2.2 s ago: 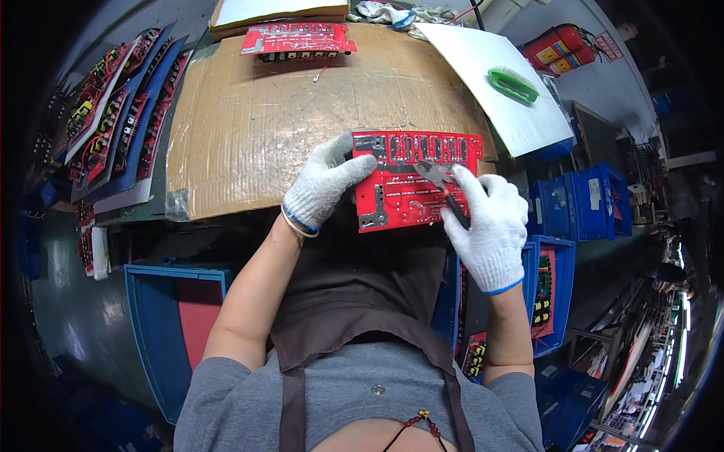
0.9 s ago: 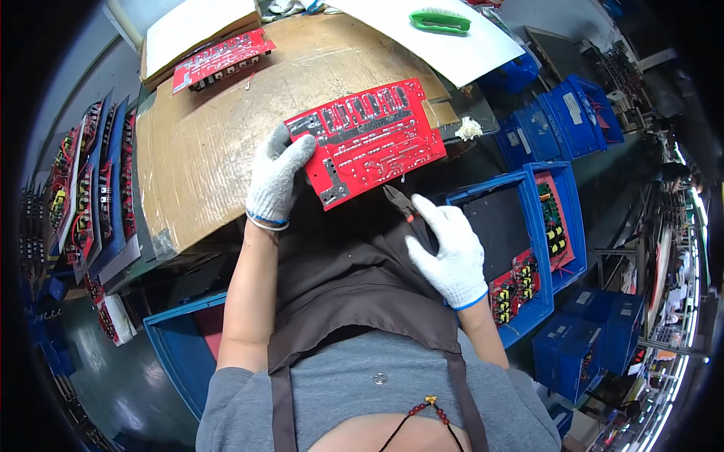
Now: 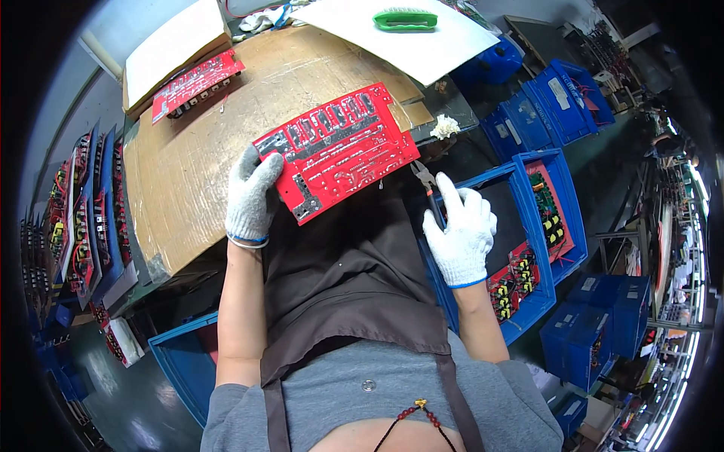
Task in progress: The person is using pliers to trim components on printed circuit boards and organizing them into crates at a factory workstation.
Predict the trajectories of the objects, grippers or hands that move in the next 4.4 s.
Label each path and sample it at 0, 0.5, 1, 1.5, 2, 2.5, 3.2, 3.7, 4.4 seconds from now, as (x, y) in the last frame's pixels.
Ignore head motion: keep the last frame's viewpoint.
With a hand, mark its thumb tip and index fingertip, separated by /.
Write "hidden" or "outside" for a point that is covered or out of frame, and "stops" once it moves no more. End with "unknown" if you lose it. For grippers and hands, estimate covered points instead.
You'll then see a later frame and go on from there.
pliers with black and red handles: (430, 191) (432, 192) (431, 195) (429, 192) (417, 176) (414, 150) (318, 154) (310, 150) (376, 128)
red circuit board: (335, 153) (334, 154) (334, 156) (334, 155) (362, 166) (286, 157) stops
left hand: (274, 156)/(278, 141) (272, 159)/(274, 142) (271, 160)/(273, 143) (273, 161)/(274, 143) (309, 194)/(306, 160) (222, 164)/(219, 153) stops
right hand: (430, 216)/(440, 178) (434, 216)/(443, 177) (425, 220)/(436, 184) (433, 216)/(436, 181) (424, 186)/(423, 167) (404, 178)/(411, 144) (343, 175)/(314, 130) (341, 165)/(312, 135) (378, 145)/(376, 125)

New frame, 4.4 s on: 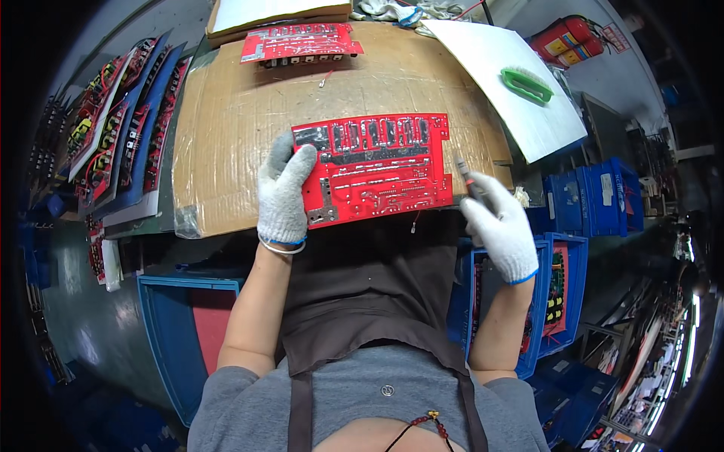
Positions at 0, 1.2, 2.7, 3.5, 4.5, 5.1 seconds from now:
pliers with black and red handles: (469, 182) (456, 210) (532, 344) (558, 242) (530, 128) (526, 131)
red circuit board: (373, 168) (278, 100) stops
red circuit board: (524, 351) (524, 351) (513, 341) (516, 155) (513, 124) (515, 123)
left hand: (307, 148)/(308, 133) (423, 196)/(424, 155) (447, 249)/(455, 214) (462, 52)/(459, 69) (448, 34)/(446, 52) (453, 34)/(450, 53)
right hand: (467, 201)/(469, 178) (451, 240)/(461, 195) (522, 346)/(524, 340) (522, 246)/(535, 220) (523, 154)/(555, 113) (521, 154)/(543, 110)

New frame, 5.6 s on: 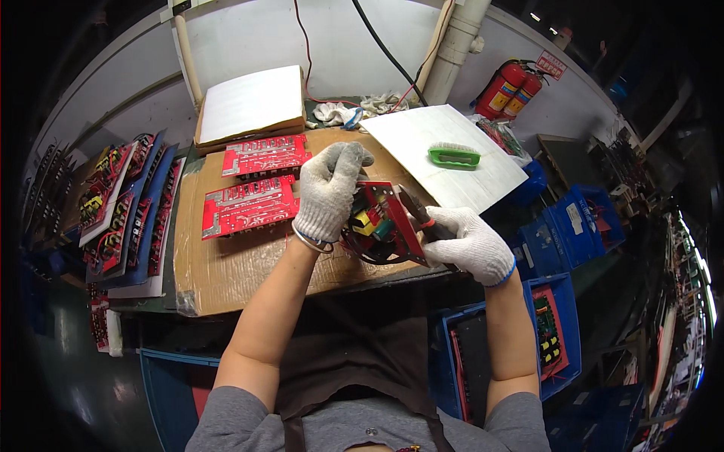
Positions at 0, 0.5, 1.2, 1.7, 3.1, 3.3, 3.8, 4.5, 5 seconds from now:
pliers with black and red handles: (427, 223) (454, 257) (476, 287) (482, 276) (433, 277) (426, 276) (490, 283) (487, 284) (455, 286)
red circuit board: (382, 223) (358, 223) (370, 228) (375, 231) (375, 218) (367, 218) (336, 225) (353, 232) (338, 226)
left hand: (353, 147)/(365, 161) (308, 150)/(325, 160) (318, 146)/(333, 155) (325, 147)/(338, 155) (341, 137)/(354, 149) (333, 139)/(345, 152) (287, 140)/(311, 152) (324, 163)/(331, 166) (210, 145)/(247, 141)
right hand: (424, 250)/(404, 233) (445, 281)/(430, 259) (475, 304)/(476, 285) (487, 290)/(485, 279) (427, 297)/(410, 282) (419, 300)/(403, 286) (486, 291)/(487, 276) (486, 295)/(487, 283) (461, 302)/(438, 279)

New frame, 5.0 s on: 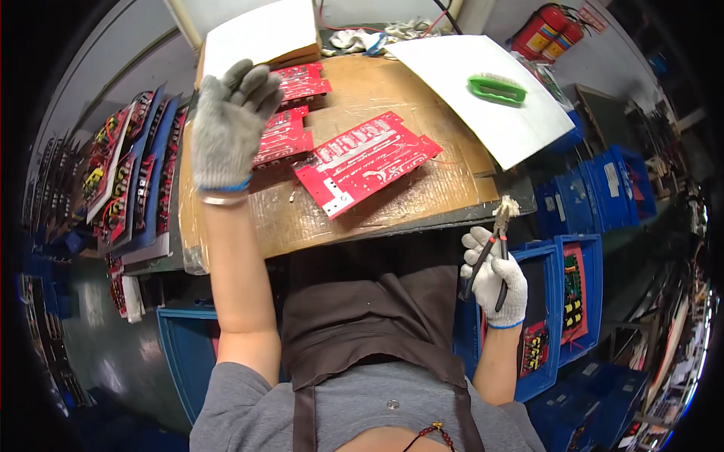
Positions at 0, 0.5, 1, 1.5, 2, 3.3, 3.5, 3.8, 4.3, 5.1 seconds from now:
pliers with black and red handles: (497, 240) (449, 230) (400, 176) (387, 160) (387, 157) (471, 182) (527, 236) (523, 240) (516, 242) (521, 245)
red circuit board: (365, 162) (374, 163) (371, 169) (369, 175) (369, 174) (366, 177) (363, 175) stops
left hand: (206, 82)/(252, 71) (328, 173)/(335, 164) unknown
right hand: (503, 260)/(477, 228) (434, 262)/(439, 215) (417, 200)/(403, 153) (414, 174)/(384, 143) (405, 169)/(387, 134) (473, 204)/(474, 172) (521, 251)/(529, 227) (525, 261)/(532, 235) (512, 267)/(525, 230) (515, 267)/(529, 234)

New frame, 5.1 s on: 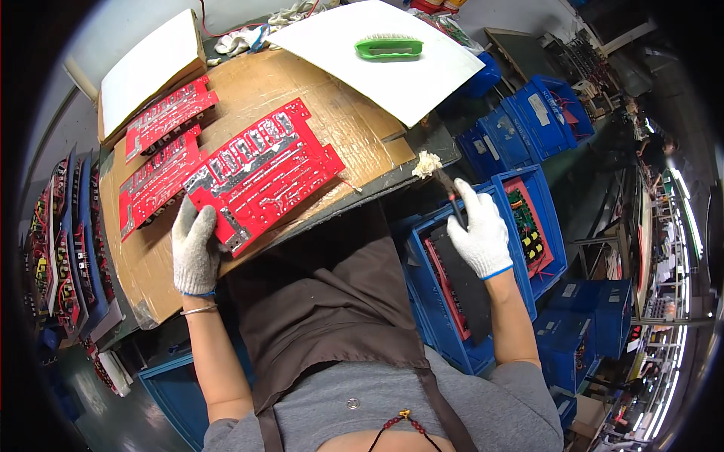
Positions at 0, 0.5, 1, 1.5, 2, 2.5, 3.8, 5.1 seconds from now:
pliers with black and red handles: (451, 194) (447, 203) (449, 202) (444, 199) (439, 200) (436, 202) (437, 202) (330, 177)
left hand: (206, 207)/(205, 183) (205, 207)/(203, 183) (202, 202)/(203, 183) (333, 228)/(345, 192) (398, 205)/(421, 175) (413, 183)/(417, 161) (398, 186)/(415, 167) (223, 194)/(221, 177)
right hand: (452, 218)/(456, 181) (450, 213)/(431, 207) (453, 215)/(433, 204) (459, 209)/(429, 197) (434, 216)/(432, 204) (431, 222)/(425, 205) (435, 230)/(448, 196) (354, 198)/(331, 155)

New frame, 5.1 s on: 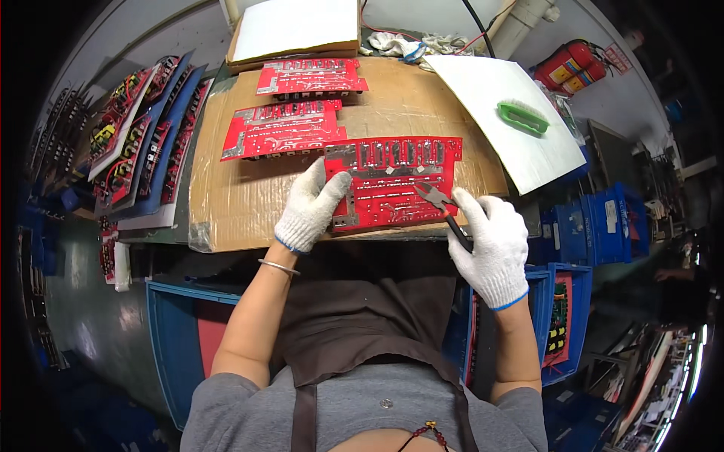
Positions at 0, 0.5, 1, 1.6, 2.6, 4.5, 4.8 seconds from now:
pliers with black and red handles: (446, 208) (426, 181) (431, 176) (429, 169) (428, 172) (533, 260) (514, 259)
left hand: (346, 175)/(344, 159) (347, 175)/(346, 160) (348, 175)/(346, 159) (349, 176)/(347, 158) (347, 174)/(346, 159) (330, 172)/(332, 157) (328, 171)/(329, 157)
right hand: (455, 234)/(457, 191) (451, 206)/(430, 164) (456, 193)/(433, 162) (455, 176)/(434, 156) (454, 182)/(434, 161) (523, 281)/(536, 256) (514, 281)/(524, 254)

